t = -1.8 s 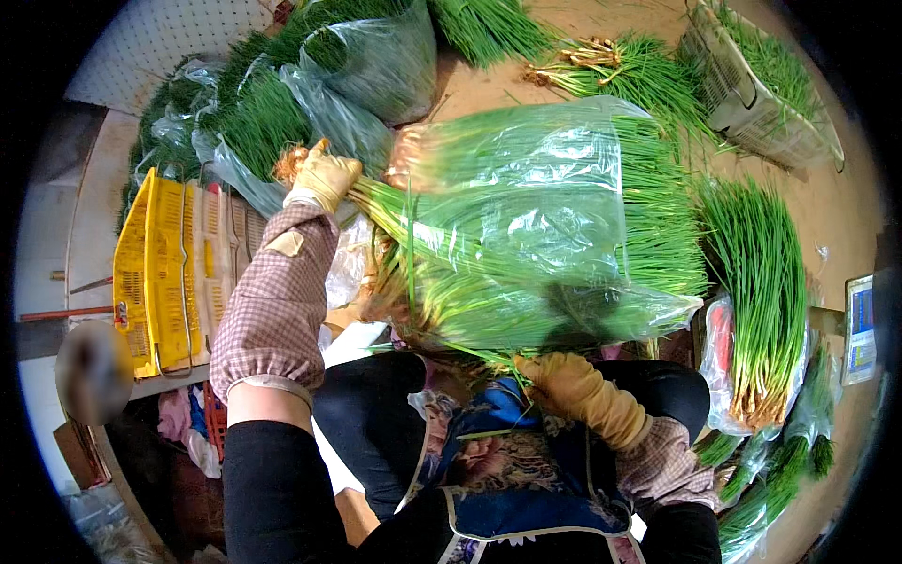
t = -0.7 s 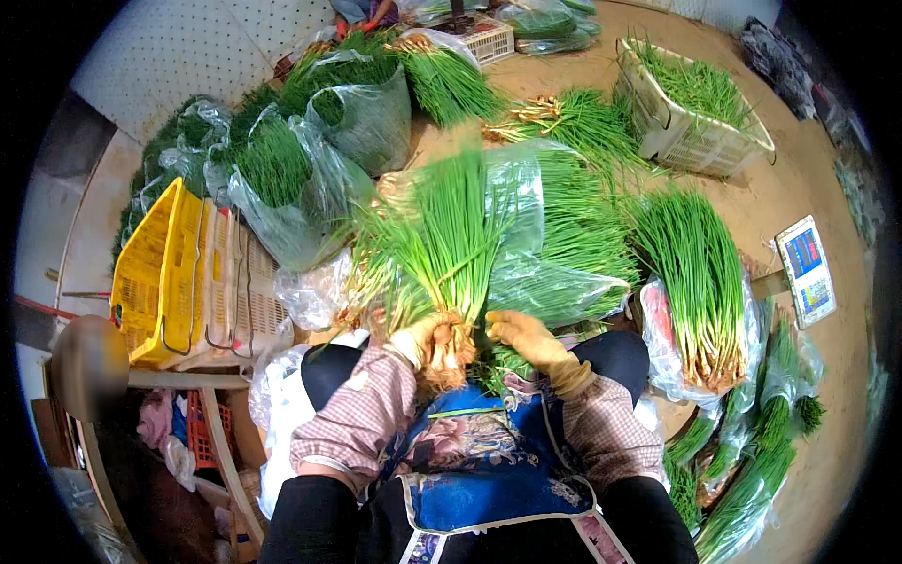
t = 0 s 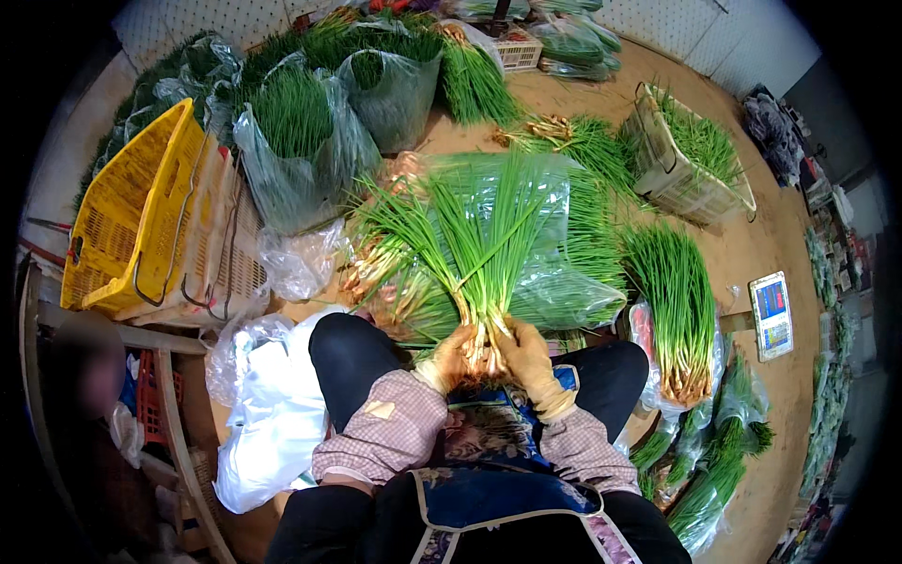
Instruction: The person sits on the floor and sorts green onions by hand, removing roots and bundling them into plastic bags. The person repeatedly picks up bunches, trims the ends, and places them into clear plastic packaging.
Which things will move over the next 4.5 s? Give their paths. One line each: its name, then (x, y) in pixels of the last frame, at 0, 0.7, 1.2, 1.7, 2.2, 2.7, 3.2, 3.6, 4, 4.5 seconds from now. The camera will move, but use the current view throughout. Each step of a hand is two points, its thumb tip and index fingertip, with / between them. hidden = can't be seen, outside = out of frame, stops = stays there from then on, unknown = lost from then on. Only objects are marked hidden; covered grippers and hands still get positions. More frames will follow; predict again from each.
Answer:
large bunch of green onions: (482, 268) (466, 248) (457, 264) (468, 290) (521, 209) (456, 240) (457, 285) (449, 288) (445, 288) (484, 282)
small bunch of green onions: hidden hidden hidden hidden hidden (529, 200) (533, 220) stops
left hand: (469, 325)/(491, 325) (474, 324)/(482, 311) (450, 315)/(446, 309) (470, 337)/(461, 327) (524, 278)/(526, 273) (481, 299)/(484, 279) (473, 355)/(489, 353) (466, 355)/(478, 350) (458, 356)/(475, 347) (462, 361)/(465, 332)
right hand: (503, 330)/(509, 315) (453, 295)/(460, 289) (471, 333)/(476, 326) (500, 336)/(505, 342) (535, 253)/(542, 248) (523, 271)/(536, 249) (480, 308)/(479, 312) (469, 303)/(474, 304) (493, 279)/(495, 284) (508, 299)/(485, 290)

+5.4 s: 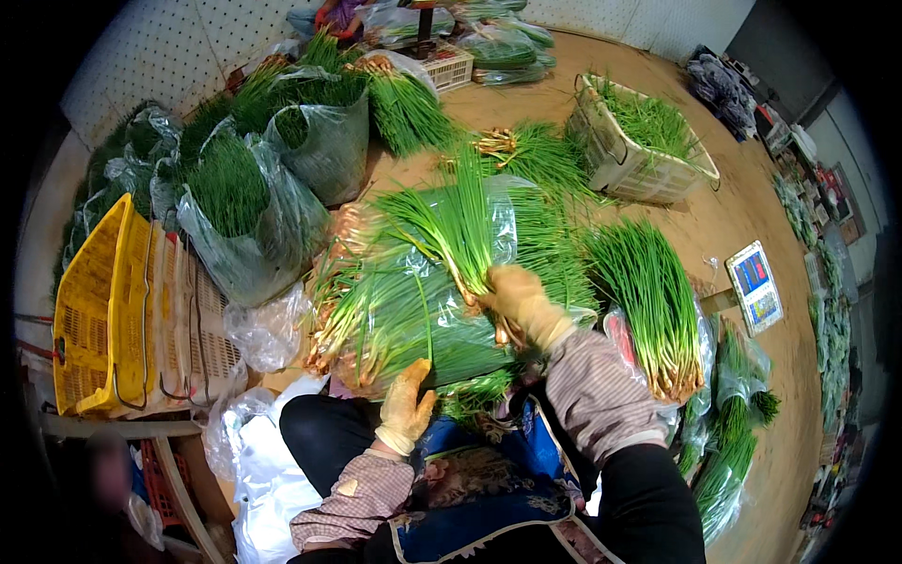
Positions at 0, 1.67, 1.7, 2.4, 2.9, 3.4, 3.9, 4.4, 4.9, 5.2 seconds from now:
large bunch of green onions: (469, 240) (421, 318) (420, 318) (404, 324) (401, 326) (397, 325) (375, 321) (393, 331) stops
left hand: (431, 395)/(427, 366) (439, 390)/(437, 372) (441, 391)/(439, 372) (429, 383)/(436, 368) (437, 388)/(432, 381) (433, 390)/(421, 375) (410, 372)/(400, 352) (400, 371)/(431, 370) (413, 380)/(423, 377) (419, 384)/(421, 378)
right hand: (485, 295)/(495, 280) (426, 363)/(432, 359) (424, 367)/(429, 362) (498, 405)/(508, 399) (420, 363)/(431, 350) (412, 384)/(416, 373) (473, 403)/(480, 401) (439, 374)/(439, 359) (414, 360)/(426, 358) (421, 362)/(432, 360)

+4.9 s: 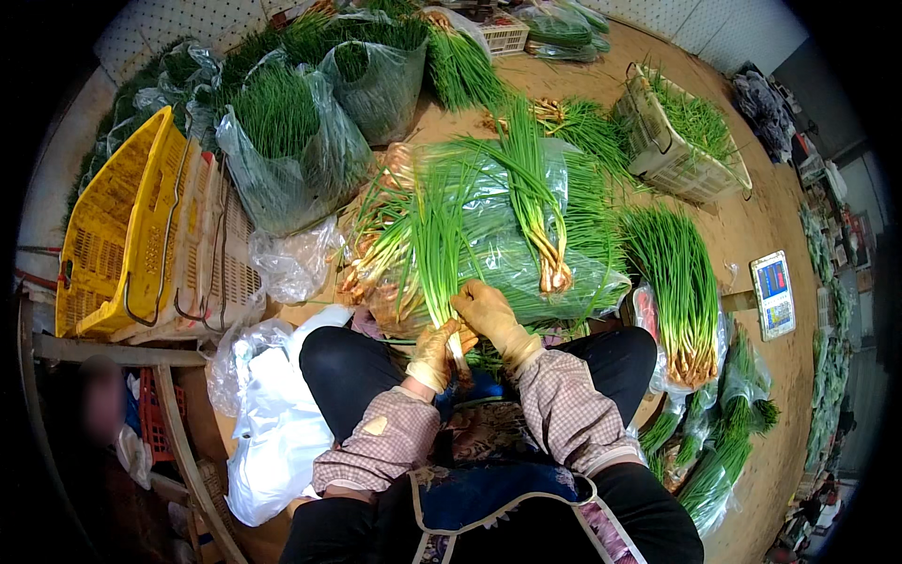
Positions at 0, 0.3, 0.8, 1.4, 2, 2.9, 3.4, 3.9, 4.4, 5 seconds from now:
large bunch of green onions: (437, 268) (439, 269) (419, 275) (426, 269) (427, 273) (444, 271) (351, 251) (407, 255) (422, 265) (416, 267)
left hand: (450, 320)/(459, 318) (455, 324)/(456, 320) (438, 322)/(441, 310) (446, 321)/(448, 310) (445, 325)/(454, 313) (447, 331)/(458, 322) (376, 297)/(387, 278) (438, 295)/(446, 280) (457, 311)/(467, 304) (445, 305)/(465, 304)
right hand: (456, 298)/(466, 299) (462, 301)/(472, 301) (507, 334)/(509, 331) (461, 286)/(470, 284) (505, 322)/(506, 315) (479, 243)/(480, 247) (624, 196)/(612, 200) (560, 257)/(568, 264) (471, 349)/(470, 330) (549, 247)/(550, 236)

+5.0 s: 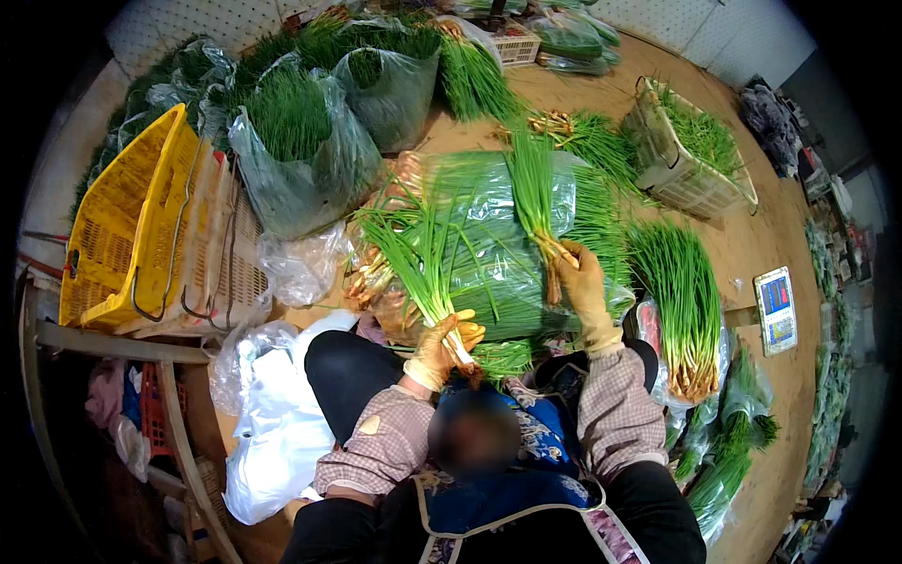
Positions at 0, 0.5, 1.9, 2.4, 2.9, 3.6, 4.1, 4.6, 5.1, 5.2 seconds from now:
left hand: (451, 314)/(472, 313) (455, 323)/(459, 314) (445, 324)/(457, 324) (439, 324)/(458, 322) (440, 324)/(464, 325) (458, 331)/(466, 326) (471, 338)/(470, 331) (464, 333)/(469, 332) (470, 336)/(481, 338) (475, 339)/(481, 340)
right hand: (556, 260)/(558, 249) (478, 341)/(476, 330) (486, 297)/(481, 301) (573, 335)/(568, 340) (451, 338)/(456, 309) (464, 310)/(463, 317) (456, 303)/(460, 306) (469, 289)/(465, 295) (522, 329)/(535, 326) (509, 304)/(519, 294)

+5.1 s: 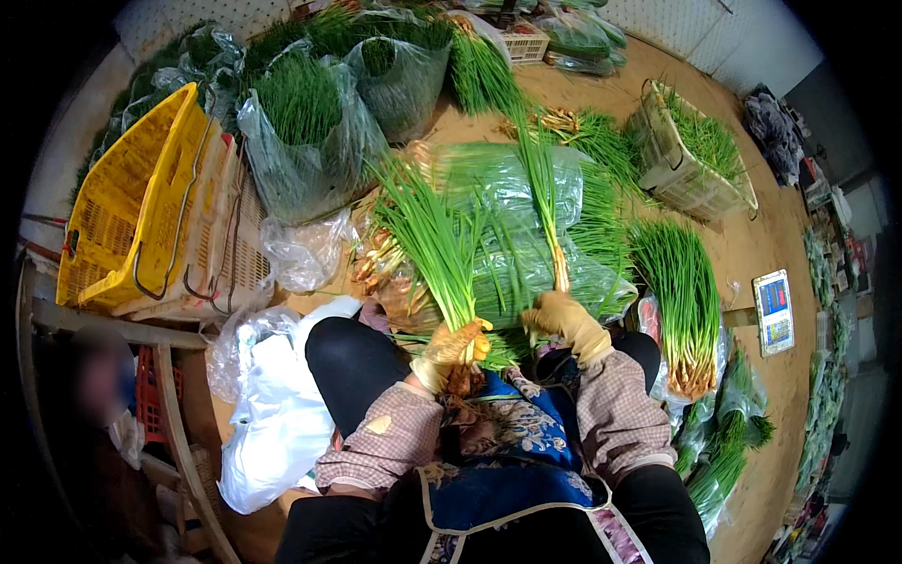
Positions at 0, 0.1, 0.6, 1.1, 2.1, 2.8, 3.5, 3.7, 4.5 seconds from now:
large bunch of green onions: (443, 261) (445, 262) (460, 255) (467, 252) (379, 248) (688, 212) (681, 302) stops
small bunch of green onions: (545, 207) (545, 207) (545, 207) (545, 207) (545, 207) (545, 207) (545, 207) (545, 207) (542, 226)
left hand: (476, 321)/(487, 325) (482, 325)/(487, 327) (492, 335)/(486, 330) (493, 339)/(487, 329) (412, 285)/(443, 289) (561, 319)/(560, 297) (492, 339)/(493, 326) (480, 344)/(481, 330) (483, 323)/(494, 315)
right hand: (527, 317)/(539, 315) (515, 291)/(525, 282) (465, 217)/(476, 207) (471, 213)/(482, 220) (512, 334)/(516, 318) (693, 295)/(700, 280) (666, 325)/(668, 316) (666, 301)/(680, 286) (545, 297)/(527, 287)

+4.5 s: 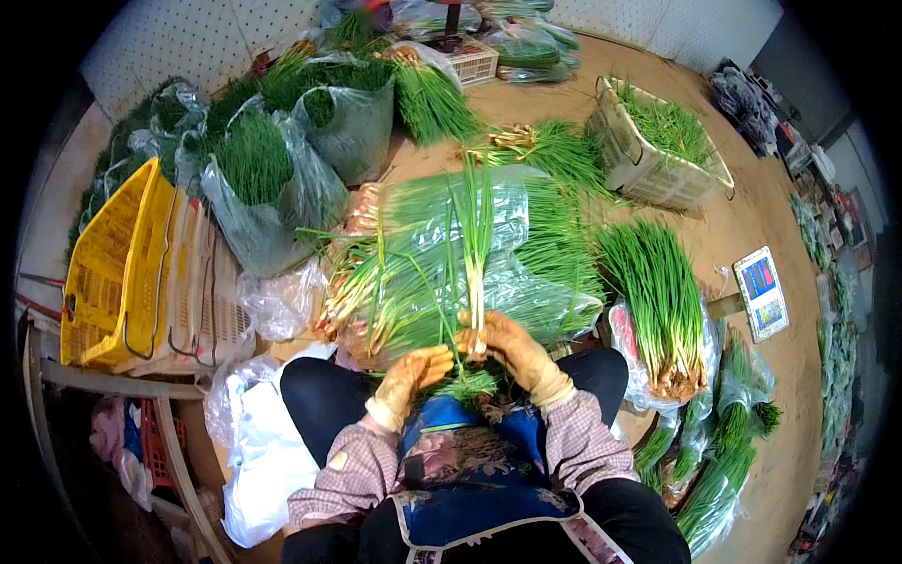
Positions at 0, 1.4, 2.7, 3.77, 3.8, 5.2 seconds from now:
small bunch of green onions: (475, 257) (430, 294) (411, 306) (416, 316) (416, 315) (424, 315)
left hand: (425, 360)/(444, 350) (435, 363)/(439, 346) (425, 360)/(431, 350) (422, 366)/(426, 363) (422, 365)/(426, 362) (420, 345)/(429, 348)
right hand: (483, 328)/(469, 320) (431, 326)/(434, 328) (434, 380)/(438, 367) (433, 346)/(437, 345) (433, 345)/(436, 343) (436, 388)/(430, 373)

